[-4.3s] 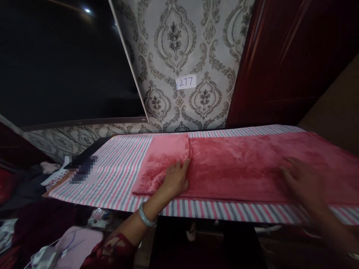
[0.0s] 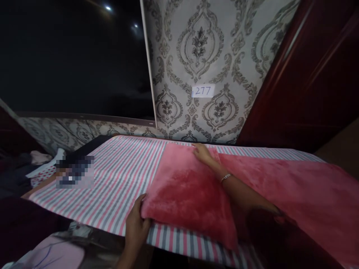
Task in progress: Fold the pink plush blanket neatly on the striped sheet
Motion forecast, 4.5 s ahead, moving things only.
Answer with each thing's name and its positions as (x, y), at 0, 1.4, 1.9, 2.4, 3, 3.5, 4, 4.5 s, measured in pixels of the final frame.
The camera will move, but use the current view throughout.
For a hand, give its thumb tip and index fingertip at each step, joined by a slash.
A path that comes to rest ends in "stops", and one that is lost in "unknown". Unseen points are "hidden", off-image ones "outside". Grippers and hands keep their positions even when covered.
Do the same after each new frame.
pink plush blanket: (258, 183) (258, 175) (240, 172) (236, 172) (257, 186) (248, 187) (251, 189) (248, 187)
left hand: (145, 215)/(144, 196) (144, 214)/(143, 193) (141, 219)/(147, 198) (138, 215)/(140, 201) (171, 187)/(168, 170) (173, 175)/(172, 165) (180, 162)/(175, 152) (179, 161)/(176, 151)
right hand: (195, 151)/(191, 144) (186, 148)/(186, 150) (166, 149)/(170, 150) (161, 147)/(166, 149) (191, 151)/(191, 146) (191, 155)/(196, 147) (191, 160)/(196, 152) (202, 152)/(205, 143)

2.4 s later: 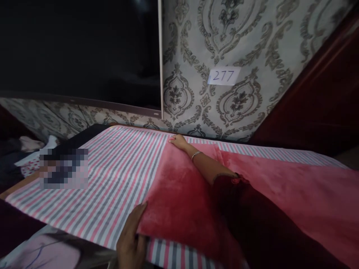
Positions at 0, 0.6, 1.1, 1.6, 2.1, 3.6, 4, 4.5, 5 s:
pink plush blanket: (261, 179) (286, 197) (272, 196) (272, 197) (267, 193) (265, 198) (266, 198) (255, 193) (269, 199)
left hand: (141, 225)/(144, 208) (181, 193)/(176, 171) (183, 177)/(181, 164) (188, 160)/(182, 149) (187, 159)/(183, 147) (190, 149)/(185, 142) (189, 151)/(185, 140) (185, 167)/(184, 155) unknown
right hand: (165, 141)/(171, 144) (201, 149)/(201, 142) (202, 153)/(206, 144) (202, 159)/(206, 150) (213, 150)/(216, 139) (204, 200)/(206, 174) (206, 205)/(207, 180) (212, 206)/(211, 178) (246, 194)/(234, 183)

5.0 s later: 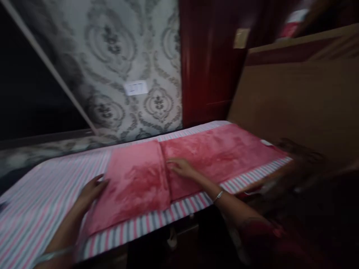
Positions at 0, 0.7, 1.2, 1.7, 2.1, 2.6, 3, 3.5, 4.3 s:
pink plush blanket: (182, 163) (178, 155) (166, 155) (142, 173) (142, 186) (149, 182) (156, 177) (149, 176) (151, 175)
right hand: (169, 167)/(162, 164) (134, 158)/(131, 150) (135, 158)/(135, 156) (108, 140)/(112, 136) (102, 166)/(102, 160) (105, 172)/(106, 163) (141, 161)/(140, 154) (217, 146)/(217, 139) (235, 154)/(238, 152)

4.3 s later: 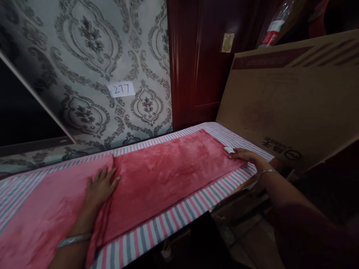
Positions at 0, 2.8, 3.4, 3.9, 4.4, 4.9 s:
pink plush blanket: (143, 185) (121, 198) (117, 192) (120, 190) (121, 191) (123, 194)
right hand: (229, 156)/(231, 154) (151, 199)/(142, 193) (192, 185)/(193, 166) (201, 189)/(190, 170) (201, 190)/(188, 174) (201, 190)/(187, 174)

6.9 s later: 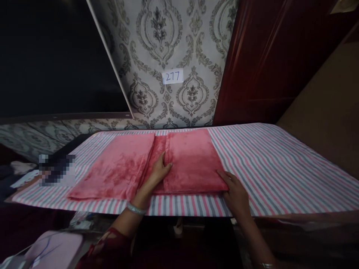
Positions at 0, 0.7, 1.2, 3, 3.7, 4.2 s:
left hand: (171, 164)/(165, 152) (170, 158)/(167, 147) (173, 168)/(164, 150) (170, 161)/(164, 151) (169, 168)/(168, 162) (164, 161)/(159, 154)

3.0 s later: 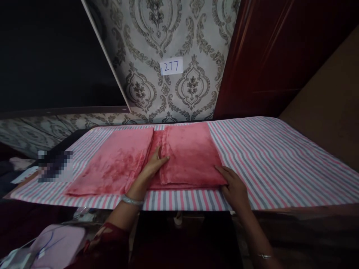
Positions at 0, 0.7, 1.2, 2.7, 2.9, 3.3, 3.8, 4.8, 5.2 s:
left hand: (170, 156)/(163, 146) (169, 163)/(167, 157) (163, 156)/(158, 149) (185, 148)/(179, 139) (185, 134)/(182, 129) (183, 135)/(176, 130) (183, 135)/(176, 129) (186, 177)/(180, 157) (154, 165)/(152, 150)
right hand: (226, 184)/(216, 166) (224, 184)/(215, 166) (224, 184)/(216, 169) (191, 135)/(196, 129) (191, 134)/(196, 129) (192, 134)/(196, 129) (192, 134)/(195, 128) (198, 164)/(197, 151) (198, 164)/(197, 152)

